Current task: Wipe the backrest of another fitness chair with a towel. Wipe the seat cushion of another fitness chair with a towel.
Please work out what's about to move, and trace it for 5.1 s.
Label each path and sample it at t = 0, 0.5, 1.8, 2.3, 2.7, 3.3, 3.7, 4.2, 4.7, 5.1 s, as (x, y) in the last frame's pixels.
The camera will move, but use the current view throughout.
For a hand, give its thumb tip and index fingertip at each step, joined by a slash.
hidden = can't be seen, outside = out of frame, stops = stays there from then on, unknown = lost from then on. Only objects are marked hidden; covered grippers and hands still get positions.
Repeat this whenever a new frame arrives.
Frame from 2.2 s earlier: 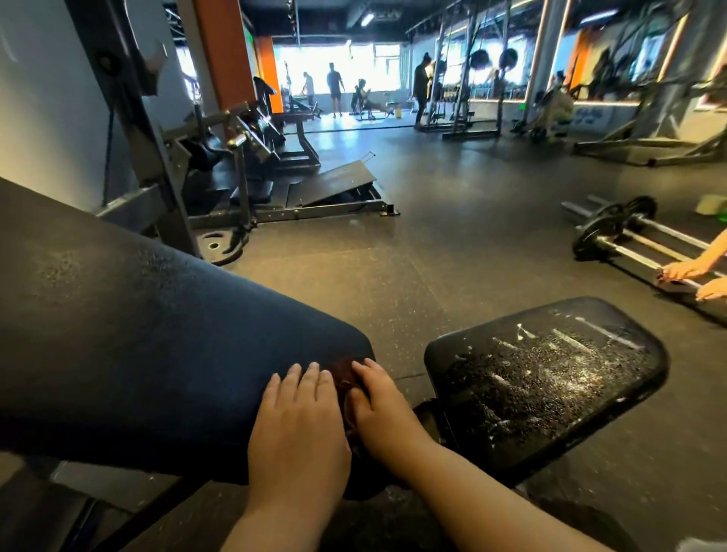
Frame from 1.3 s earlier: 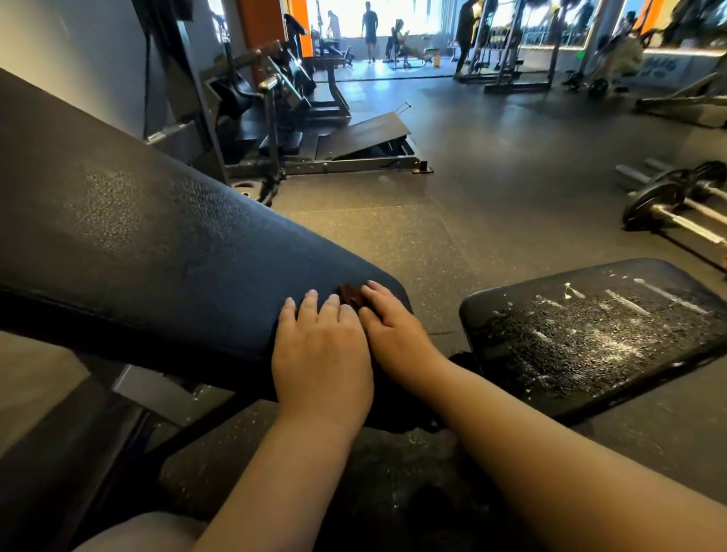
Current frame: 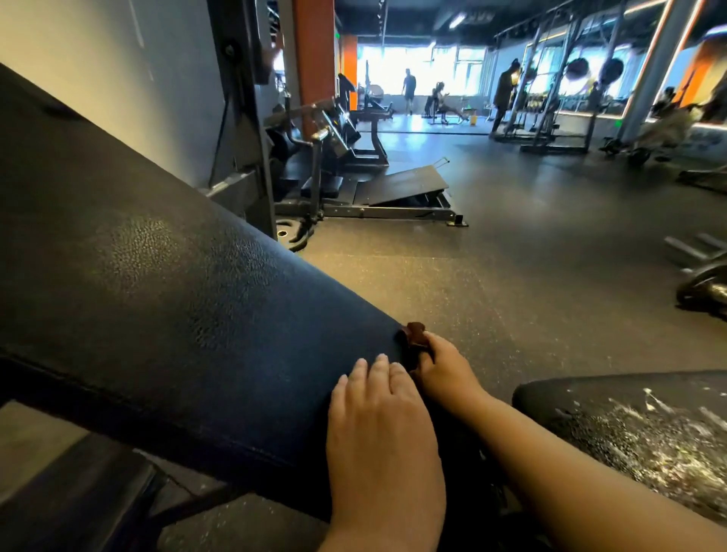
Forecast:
brown towel: (415, 337) (429, 367) outside (685, 525) (672, 475) outside (678, 465) (683, 456) (595, 430) (633, 404)
left hand: (403, 465)/(391, 409) (406, 365)/(388, 316) (647, 465)/(653, 492) (672, 445)/(699, 475) (588, 395)/(596, 405) (653, 375)/(692, 409) (645, 403)/(649, 411) (723, 486)/(685, 476) (659, 439)/(617, 401) (658, 418)/(614, 382)
right hand: (418, 349)/(404, 334) (430, 391)/(416, 365) (671, 494)/(657, 504) (681, 491)/(666, 487) outside (695, 412)/(681, 405) outside/(698, 425) outside outside outside/(720, 375)

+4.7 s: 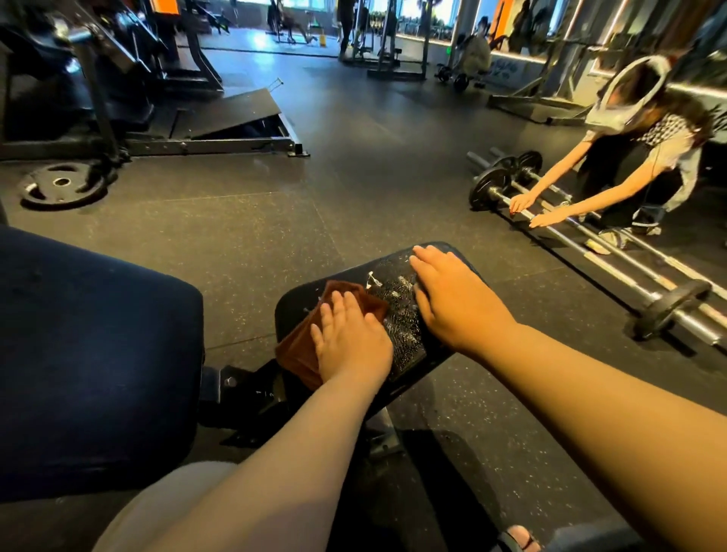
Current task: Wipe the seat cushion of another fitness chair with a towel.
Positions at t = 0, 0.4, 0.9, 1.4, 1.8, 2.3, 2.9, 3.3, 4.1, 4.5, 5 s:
brown towel: (324, 319) (357, 288) (351, 295) (340, 299) (350, 326) (349, 307) (329, 302) (341, 283) (322, 284) (322, 281) (375, 277)
left hand: (366, 311)/(345, 288) (370, 294)/(347, 273) (358, 305)/(342, 283) (343, 309)/(334, 288) (385, 339)/(381, 307) (358, 322)/(348, 295) (331, 315)/(321, 293) (348, 293)/(338, 274) (331, 294)/(315, 282) (329, 294)/(313, 281) (375, 295)/(370, 267)
right hand: (414, 286)/(410, 257) (405, 278)/(408, 247) (405, 286)/(411, 260) (400, 294)/(401, 266) (398, 297)/(396, 267) (400, 297)/(398, 268) (399, 303)/(402, 272) (399, 301)/(403, 273) (405, 296)/(409, 264) stops

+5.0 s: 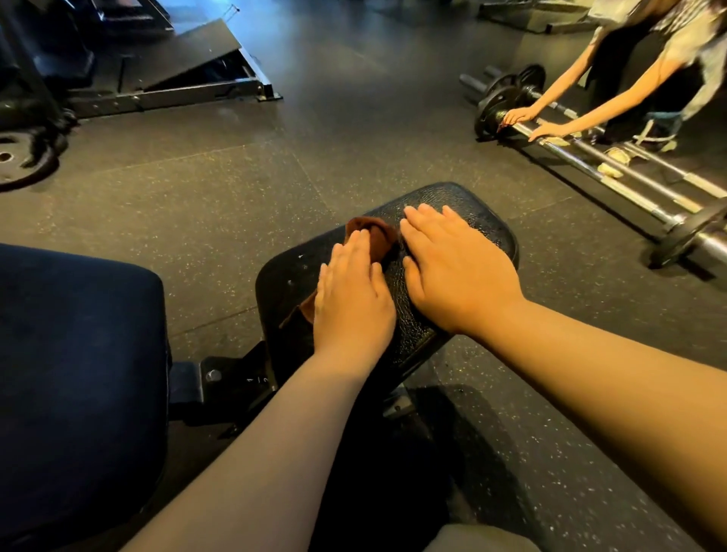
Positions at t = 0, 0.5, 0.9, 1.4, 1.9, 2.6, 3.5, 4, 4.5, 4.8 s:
brown towel: (368, 239) (343, 248) (357, 241) (353, 243) (344, 246) (324, 245) (307, 244) (325, 260) (336, 257) (278, 258)
left hand: (371, 261)/(361, 227) (342, 252)/(337, 231) (359, 243)/(354, 220) (345, 256)/(328, 219) (334, 262)/(320, 226) (338, 266)/(318, 234) (310, 265)/(300, 240) (316, 269)/(321, 252) (327, 270)/(328, 236) (292, 275)/(273, 254)
right hand: (406, 257)/(407, 219) (406, 263)/(418, 234) (398, 253)/(414, 237) (402, 251)/(413, 234) (408, 264)/(412, 234) (406, 261)/(411, 226) stops

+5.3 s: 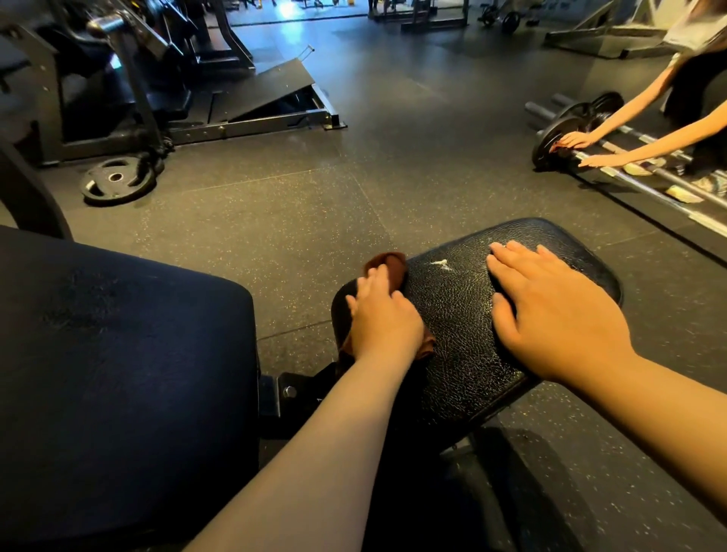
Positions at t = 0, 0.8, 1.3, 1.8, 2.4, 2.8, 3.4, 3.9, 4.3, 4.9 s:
brown towel: (387, 274) (362, 276) (399, 279) (393, 277) (421, 289) (430, 282) (455, 291) (450, 306) (436, 310) (471, 298)
left hand: (392, 290)/(379, 261) (356, 290)/(345, 273) (391, 292)/(383, 260) (390, 292)/(378, 266) (431, 317)/(411, 281) (431, 295)/(434, 295) (439, 316)/(425, 285) (417, 327)/(407, 285) (414, 330)/(403, 286) (421, 332)/(411, 290)
right hand: (494, 298)/(493, 261) (495, 297)/(492, 260) (494, 298)/(493, 262) (495, 297)/(491, 261) (454, 338)/(442, 293) (420, 320)/(421, 283) (474, 298)/(467, 267) (477, 333)/(475, 312) (435, 343)/(433, 302) (484, 315)/(483, 290)

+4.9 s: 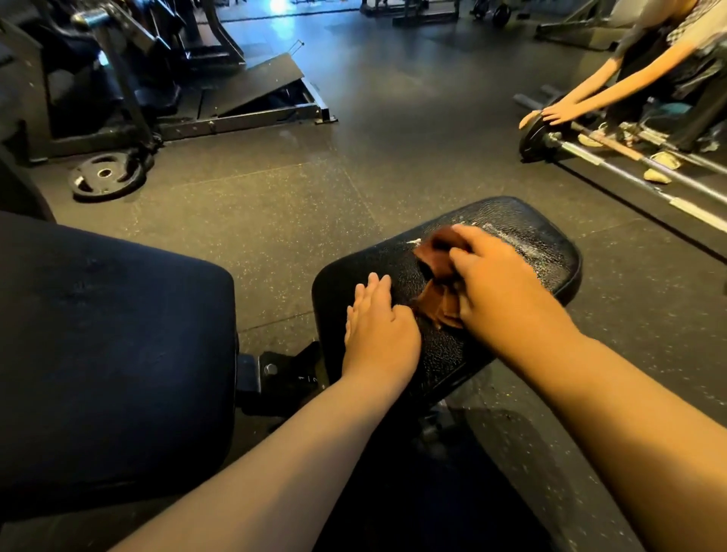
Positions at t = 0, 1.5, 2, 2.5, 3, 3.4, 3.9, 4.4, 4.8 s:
brown towel: (441, 273) (491, 243) (479, 242) (471, 246) (430, 272) (480, 240) (463, 252) (457, 255) (491, 238)
left hand: (393, 307)/(386, 268) (407, 297)/(393, 265) (407, 297)/(393, 265) (407, 299)/(393, 265) (409, 298)/(393, 264) (408, 298)/(394, 265) (409, 299)/(393, 264) (412, 295)/(395, 262) (414, 295)/(396, 262)
right hand: (452, 288)/(453, 265) (499, 261)/(508, 238) (475, 258)/(489, 227) (458, 267)/(472, 243) (431, 297)/(437, 270) (477, 255)/(486, 224) (467, 267)/(463, 238) (460, 280)/(466, 257) (498, 255)/(499, 227)

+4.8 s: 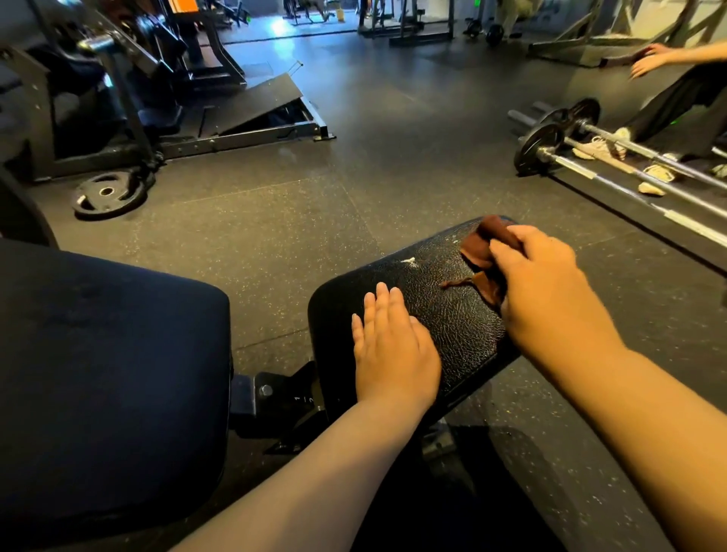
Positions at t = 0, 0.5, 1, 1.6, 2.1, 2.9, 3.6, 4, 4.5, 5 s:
brown towel: (483, 257) (469, 267) (457, 268) (421, 283) (414, 289) (404, 270) (408, 270) (367, 287) stops
left hand: (408, 314)/(391, 280) (408, 312)/(390, 280) (405, 312)/(387, 278) (410, 314)/(392, 278) (408, 309)/(390, 278) (410, 314)/(384, 277) (389, 311)/(375, 282) (367, 319)/(344, 290) (372, 330)/(346, 291) (369, 319)/(352, 293)
right hand: (489, 274)/(491, 246) (474, 281)/(477, 249) (456, 293)/(460, 262) (443, 329)/(434, 300) (415, 309)/(413, 292) (399, 305)/(397, 270) (415, 285)/(421, 269) (370, 311)/(368, 287) (359, 300)/(354, 285) (363, 313)/(362, 283)

